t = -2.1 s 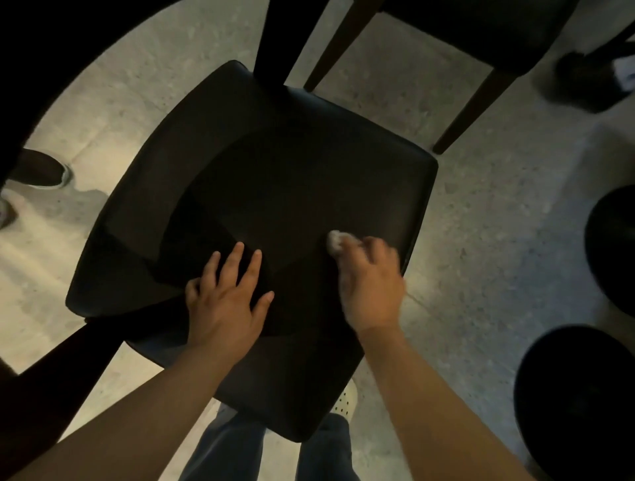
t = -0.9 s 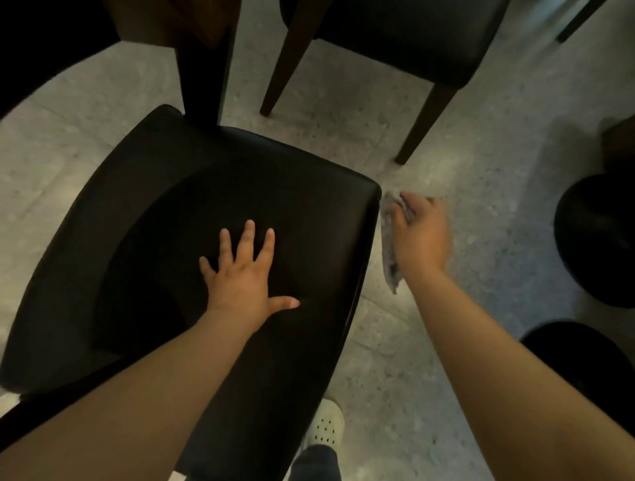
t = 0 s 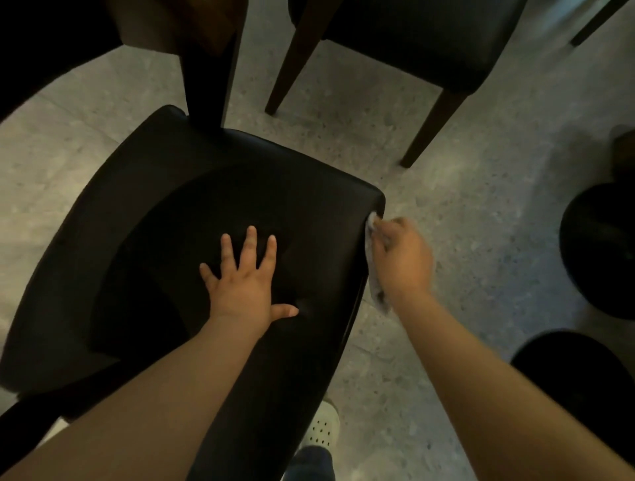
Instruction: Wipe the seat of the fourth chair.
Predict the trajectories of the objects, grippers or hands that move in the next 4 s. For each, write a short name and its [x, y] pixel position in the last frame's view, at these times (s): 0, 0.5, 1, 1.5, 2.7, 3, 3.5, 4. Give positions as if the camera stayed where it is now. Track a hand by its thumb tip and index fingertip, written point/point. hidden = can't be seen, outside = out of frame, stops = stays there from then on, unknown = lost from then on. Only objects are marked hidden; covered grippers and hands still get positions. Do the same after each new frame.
gray rag: [375, 258] [372, 262] [385, 268] [371, 348] [369, 371] [353, 371] [336, 349] [341, 335]
left hand: [297, 306]/[271, 231] [296, 306]/[271, 231] [296, 306]/[271, 231] [296, 306]/[271, 231] [296, 320]/[271, 260] [292, 382]/[269, 311] [291, 382]/[270, 312] [271, 389]/[261, 321]
right hand: [376, 224]/[374, 219] [370, 226]/[374, 216] [384, 230]/[385, 220] [360, 300]/[354, 297] [362, 321]/[356, 314] [345, 328]/[341, 330] [334, 344]/[347, 313] [338, 335]/[342, 319]

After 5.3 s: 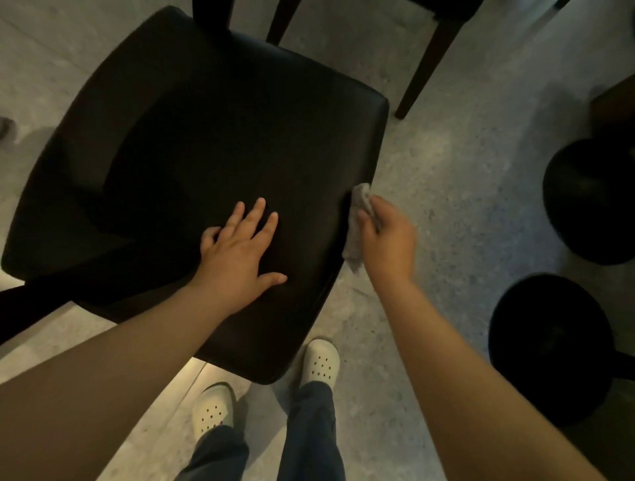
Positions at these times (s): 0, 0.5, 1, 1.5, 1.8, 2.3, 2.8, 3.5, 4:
gray rag: [357, 224] [351, 227] [345, 283] [297, 344] [329, 257] [314, 289] [335, 260] [317, 291] [336, 258]
left hand: [284, 271]/[274, 206] [284, 271]/[275, 206] [255, 324]/[239, 256] [248, 322]/[239, 257] [249, 323]/[239, 256] [229, 354]/[211, 290] [225, 361]/[209, 298] stops
right hand: [362, 209]/[364, 194] [360, 204]/[356, 193] [364, 274]/[354, 272] [303, 353]/[295, 328] [327, 269]/[334, 242] [304, 295]/[326, 265] [342, 258]/[350, 239] [310, 293]/[333, 265] [327, 267]/[345, 239]

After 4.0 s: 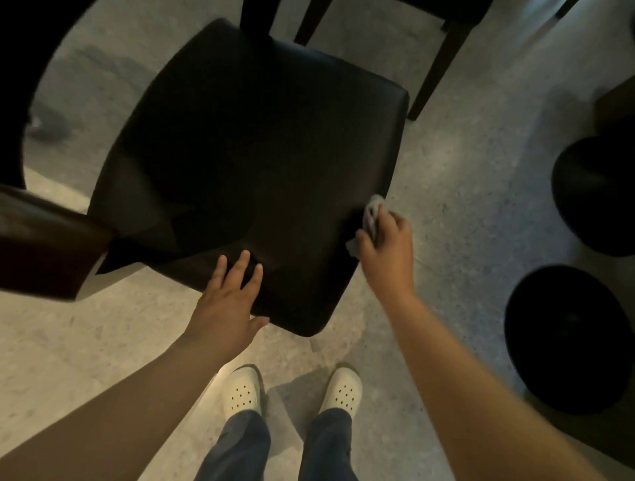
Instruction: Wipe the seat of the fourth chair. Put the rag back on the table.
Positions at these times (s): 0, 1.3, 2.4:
gray rag: [369, 222] [590, 339] hidden
left hand: [272, 311]/[261, 257] [426, 311]/[404, 246] outside
right hand: [362, 229]/[377, 206] [596, 354]/[617, 323] unknown

